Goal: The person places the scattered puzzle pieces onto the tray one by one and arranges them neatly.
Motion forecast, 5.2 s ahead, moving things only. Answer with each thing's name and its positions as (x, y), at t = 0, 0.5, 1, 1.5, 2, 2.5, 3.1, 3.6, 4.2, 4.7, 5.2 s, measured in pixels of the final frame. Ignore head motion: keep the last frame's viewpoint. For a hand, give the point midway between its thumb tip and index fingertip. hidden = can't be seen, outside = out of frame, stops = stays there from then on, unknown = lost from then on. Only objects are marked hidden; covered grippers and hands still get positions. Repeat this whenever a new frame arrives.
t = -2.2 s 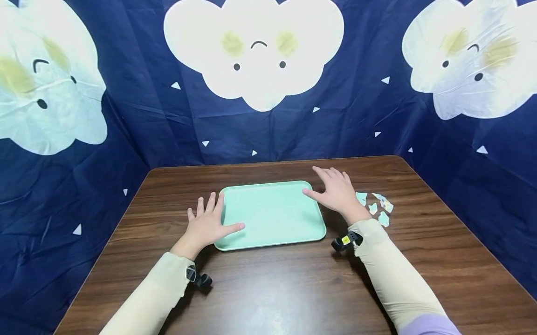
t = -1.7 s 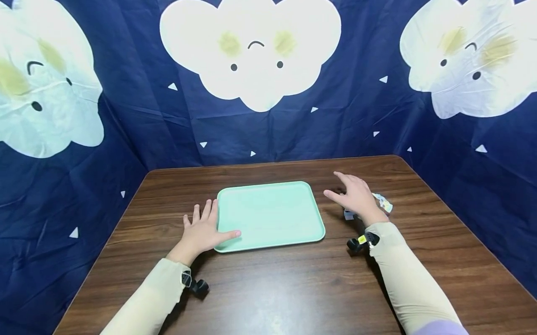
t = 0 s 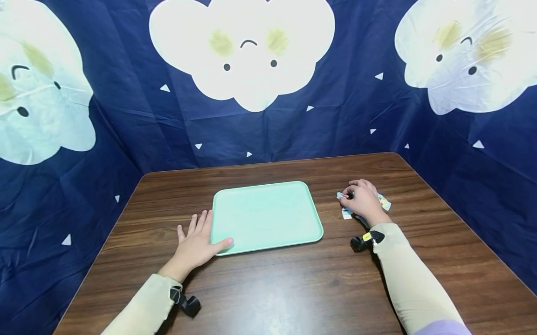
mint puzzle piece with red mark: (341, 196) (335, 193) (323, 190) (312, 189) (306, 190) (302, 188) (297, 190) stops
right hand: (337, 198) (330, 194) (317, 189) (305, 188) (296, 189) (294, 187) (289, 189) (288, 190) (287, 192) (287, 192) (289, 186)

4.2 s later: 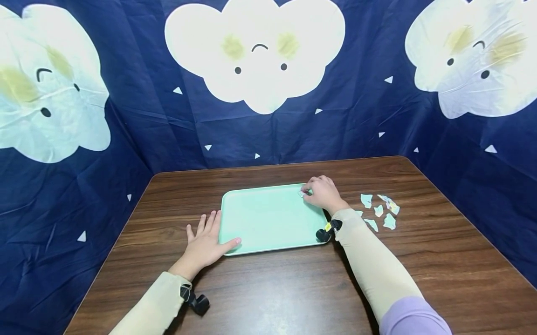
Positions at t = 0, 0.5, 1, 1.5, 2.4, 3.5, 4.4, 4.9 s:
right hand: (295, 194) (295, 194) (297, 188) (311, 185) (304, 187) (341, 191) (368, 200) (371, 207)

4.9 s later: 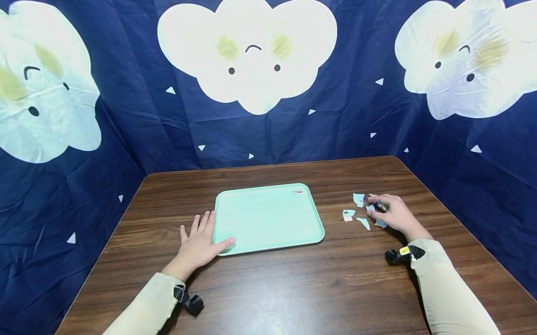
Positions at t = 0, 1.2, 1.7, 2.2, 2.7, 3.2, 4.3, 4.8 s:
small mint puzzle piece: (371, 209) (370, 210) (363, 206) (349, 201) (335, 197) (323, 195) (306, 193) (299, 193)
right hand: (363, 206) (362, 211) (356, 207) (340, 202) (326, 198) (314, 196) (296, 194) (289, 195)

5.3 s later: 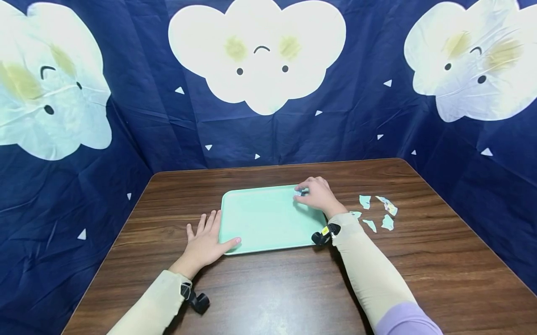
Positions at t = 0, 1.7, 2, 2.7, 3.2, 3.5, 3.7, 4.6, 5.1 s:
small mint puzzle piece: (298, 194) (288, 196) stops
right hand: (287, 195) (277, 198) (278, 198) (285, 191) (309, 191) (326, 194) (337, 197) (359, 217) (364, 223)

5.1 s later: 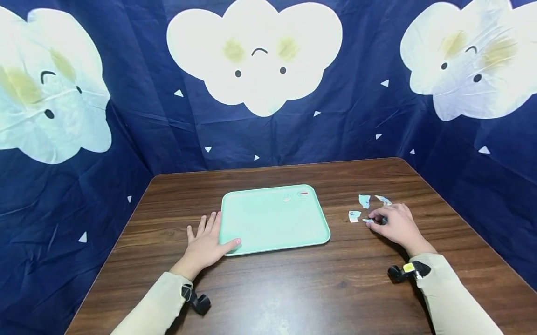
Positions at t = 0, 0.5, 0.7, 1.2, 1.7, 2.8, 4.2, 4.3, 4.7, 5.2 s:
narrow mint puzzle piece: (369, 221) (369, 222) (368, 222) (368, 221) (364, 216) (350, 206) (322, 194) (319, 193) (315, 190) (304, 190)
right hand: (363, 222) (365, 224) (365, 224) (365, 222) (359, 217) (344, 207) (315, 194) (313, 193) (306, 190) (296, 190)

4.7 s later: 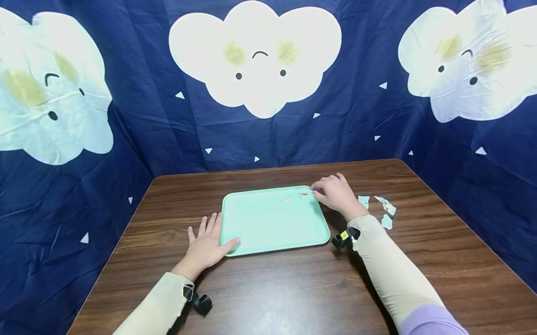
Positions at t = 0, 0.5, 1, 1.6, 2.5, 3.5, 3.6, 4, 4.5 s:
narrow mint puzzle piece: (315, 191) (304, 191) (297, 188) (288, 188) (274, 191) (270, 193) stops
right hand: (306, 191) (296, 191) (287, 187) (278, 186) (265, 190) (261, 196) (262, 197) (265, 201) (267, 199)

